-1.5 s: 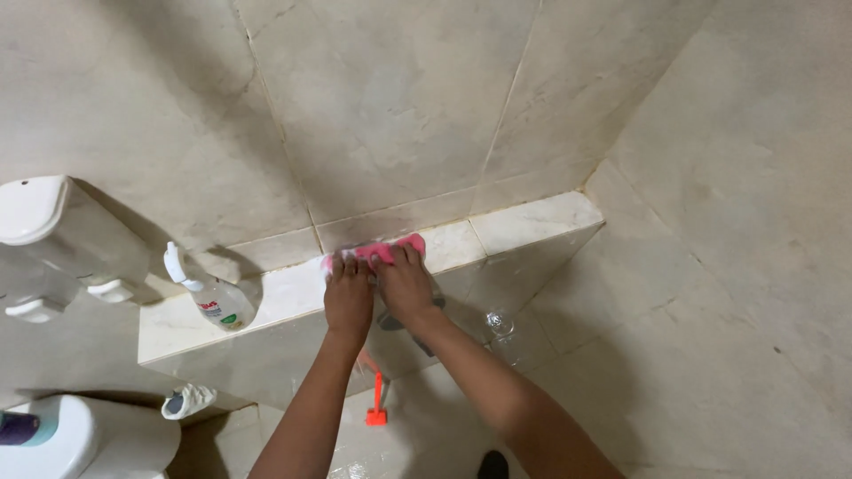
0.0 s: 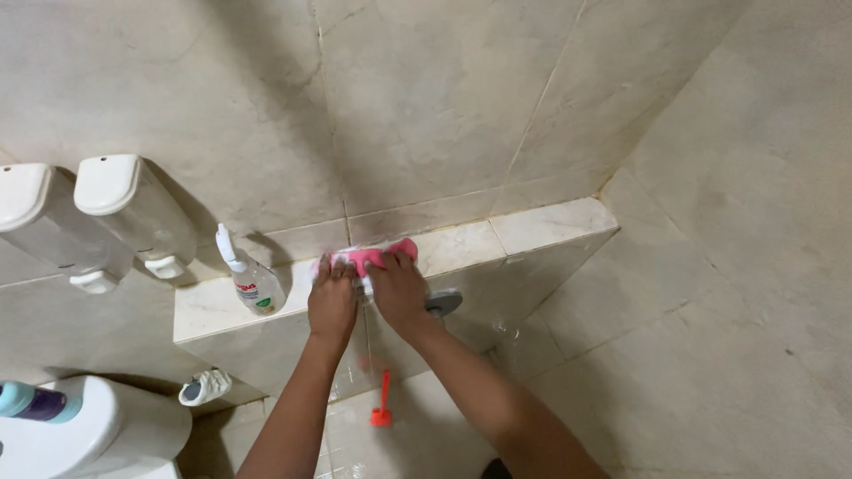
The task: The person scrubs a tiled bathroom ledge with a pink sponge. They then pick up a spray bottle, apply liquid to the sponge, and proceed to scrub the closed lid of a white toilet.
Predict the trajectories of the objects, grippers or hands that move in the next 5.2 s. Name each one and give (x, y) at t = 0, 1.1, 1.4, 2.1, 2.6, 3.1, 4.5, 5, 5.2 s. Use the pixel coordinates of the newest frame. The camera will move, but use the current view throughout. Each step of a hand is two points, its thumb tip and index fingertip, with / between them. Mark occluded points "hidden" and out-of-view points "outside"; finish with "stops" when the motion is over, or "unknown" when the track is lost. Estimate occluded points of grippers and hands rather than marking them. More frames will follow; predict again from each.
pink sponge: (365, 259) (365, 270) (363, 260) (361, 251) (372, 271) (377, 252) (391, 247) (396, 245) (399, 254)
left hand: (352, 284)/(352, 266) (353, 296)/(351, 279) (353, 285)/(352, 271) (360, 273)/(352, 269) (361, 294)/(361, 285) (371, 271)/(367, 264) (384, 269)/(381, 260) (388, 266)/(382, 259) (387, 274)/(386, 267)
right hand: (375, 277)/(368, 266) (379, 291)/(370, 275) (375, 276)/(368, 269) (373, 268)/(370, 265) (387, 291)/(378, 281) (394, 268)/(383, 260) (408, 264)/(398, 257) (413, 260)/(401, 254) (420, 272)/(406, 263)

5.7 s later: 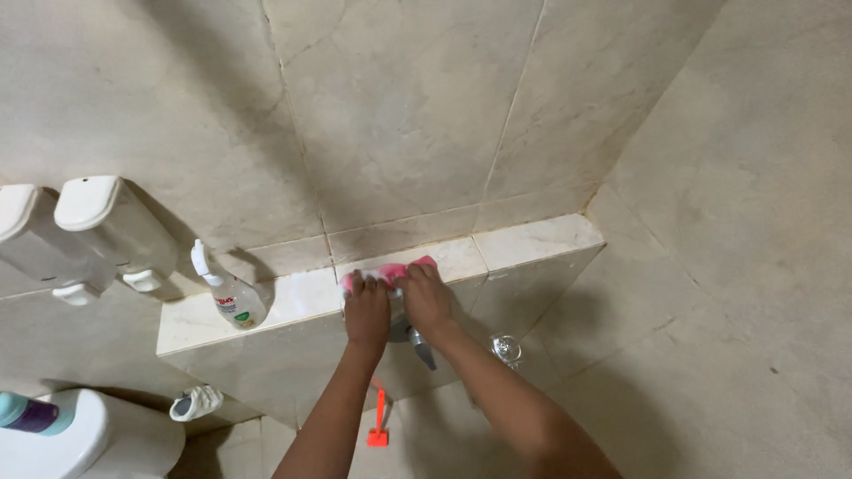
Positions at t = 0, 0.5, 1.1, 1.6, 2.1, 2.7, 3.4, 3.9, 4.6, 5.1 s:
pink sponge: (390, 274) (391, 255) (397, 267) (399, 258) (398, 251) (408, 268) (414, 249) (416, 253) (431, 249) (431, 239)
left hand: (380, 299)/(379, 284) (395, 281)/(380, 269) (389, 289)/(384, 274) (392, 276)/(387, 268) (394, 266)/(389, 266) (400, 288)/(396, 277) (412, 265)/(406, 255) (414, 273)/(407, 264) (434, 266)/(424, 256) (436, 254)/(429, 249)
right hand: (410, 290)/(396, 282) (405, 271)/(394, 262) (413, 285)/(401, 273) (407, 277)/(401, 265) (403, 260)/(401, 250) (424, 284)/(414, 275) (423, 258)/(423, 253) (427, 268)/(422, 261) (449, 263)/(442, 253) (450, 246)/(440, 236)

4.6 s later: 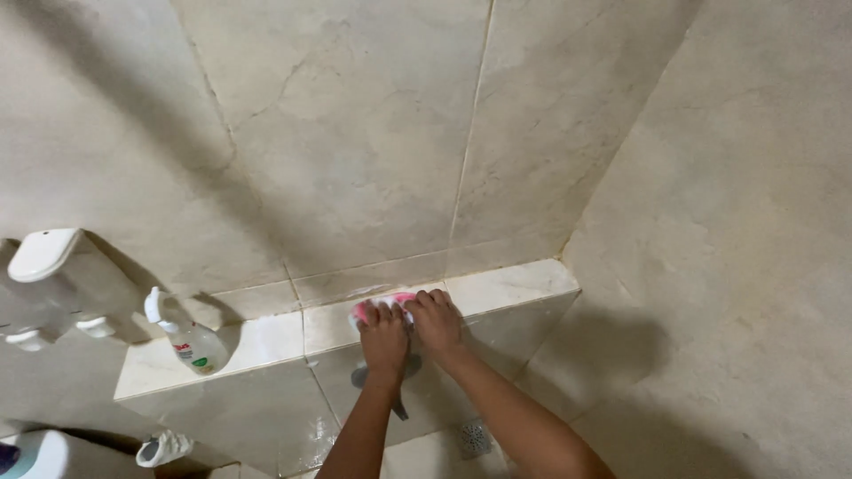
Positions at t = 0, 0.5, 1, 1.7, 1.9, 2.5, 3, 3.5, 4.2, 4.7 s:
pink sponge: (397, 301) (397, 290) (407, 302) (429, 298) (429, 292) (429, 294) (442, 298) (442, 287) (450, 302) (452, 287)
left hand: (401, 318)/(392, 307) (402, 305)/(396, 301) (412, 320)/(403, 308) (425, 315)/(424, 301) (428, 307)/(425, 294) (430, 314)/(427, 304) (443, 319)/(440, 300) (446, 297)/(443, 294) (447, 321)/(446, 308) (453, 299)/(451, 297)
right hand: (414, 315)/(407, 305) (415, 299)/(406, 288) (424, 313)/(416, 303) (446, 312)/(437, 304) (444, 304)/(435, 296) (446, 308)/(437, 300) (462, 311)/(453, 302) (457, 299)/(448, 290) (465, 315)/(457, 309) (470, 302)/(461, 292)

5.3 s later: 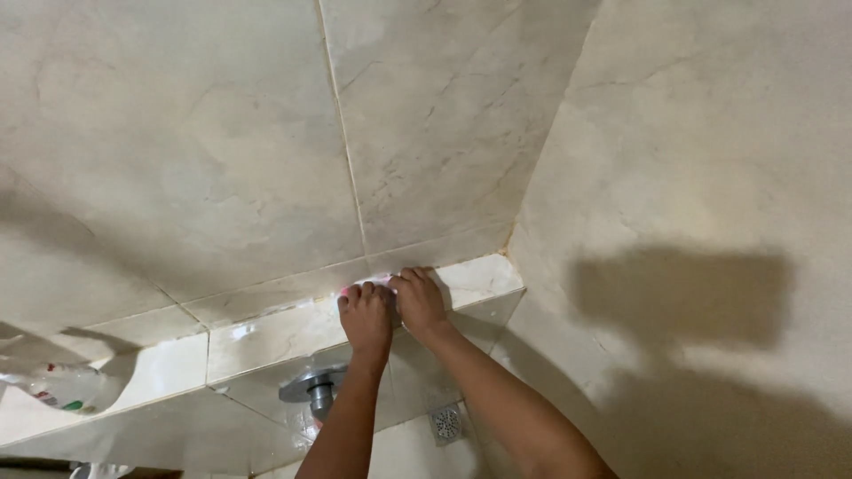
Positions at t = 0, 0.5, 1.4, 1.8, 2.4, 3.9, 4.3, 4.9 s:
pink sponge: (383, 282) (403, 288) (409, 274) (417, 293) (421, 269) (433, 272) (431, 271) (433, 282)
left hand: (384, 296)/(382, 296) (399, 301)/(399, 297) (404, 287)/(403, 286) (412, 309)/(411, 304) (421, 283)/(418, 277) (426, 280)/(424, 267) (422, 278)/(420, 266) (429, 317)/(426, 286)
right hand: (403, 295)/(393, 288) (422, 301)/(412, 292) (425, 290)/(416, 280) (436, 312)/(427, 299) (436, 284)/(428, 271) (436, 274)/(444, 271) (436, 269)/(438, 270) (445, 318)/(439, 281)

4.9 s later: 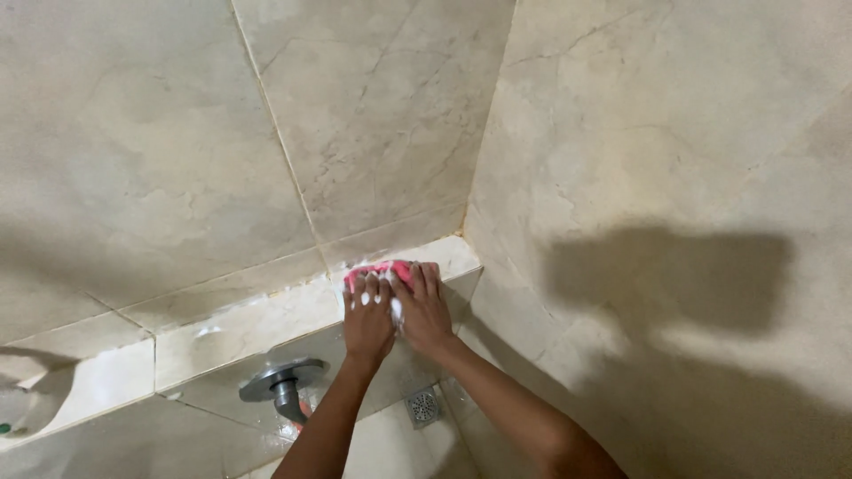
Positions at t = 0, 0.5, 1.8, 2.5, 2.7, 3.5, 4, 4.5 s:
pink sponge: (389, 273) (389, 266) (313, 332) (296, 358) (303, 355) (270, 377) (256, 378) (191, 367)
left hand: (387, 309)/(382, 278) (393, 296)/(386, 265) (304, 364)/(312, 342) (293, 393)/(297, 367) (300, 384)/(303, 360) (268, 402)/(249, 386) (239, 407)/(243, 392) (191, 405)/(187, 379)
right hand: (402, 308)/(393, 272) (410, 278)/(396, 260) (338, 349)/(328, 337) (324, 368)/(317, 356) (328, 366)/(323, 356) (291, 387)/(301, 375) (276, 393)/(269, 378) (201, 390)/(202, 380)

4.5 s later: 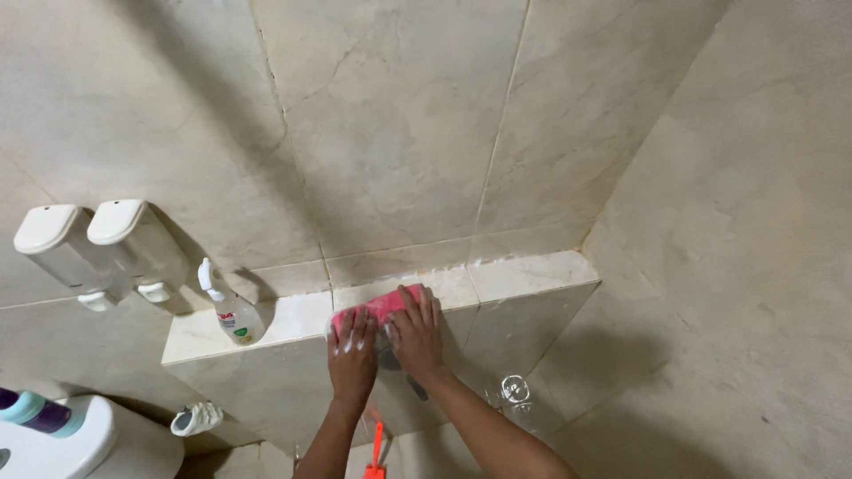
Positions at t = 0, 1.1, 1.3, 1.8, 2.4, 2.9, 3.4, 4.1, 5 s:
pink sponge: (379, 307) (383, 311) (374, 313) (387, 309) (375, 309) (375, 299) (376, 325) (293, 345) (251, 352)
left hand: (369, 339)/(372, 317) (373, 336)/(378, 315) (359, 340)/(366, 320) (377, 330)/(381, 316) (360, 334)/(366, 316) (364, 319)/(371, 306) (370, 349)/(372, 335) (282, 366)/(287, 354) (245, 374)/(245, 359)
right hand: (390, 325)/(395, 317) (409, 335)/(392, 312) (392, 334)/(381, 314) (410, 327)/(399, 309) (396, 326)/(382, 310) (398, 309)/(389, 297) (393, 337)/(393, 335) (314, 358)/(310, 350) (267, 363)/(262, 355)

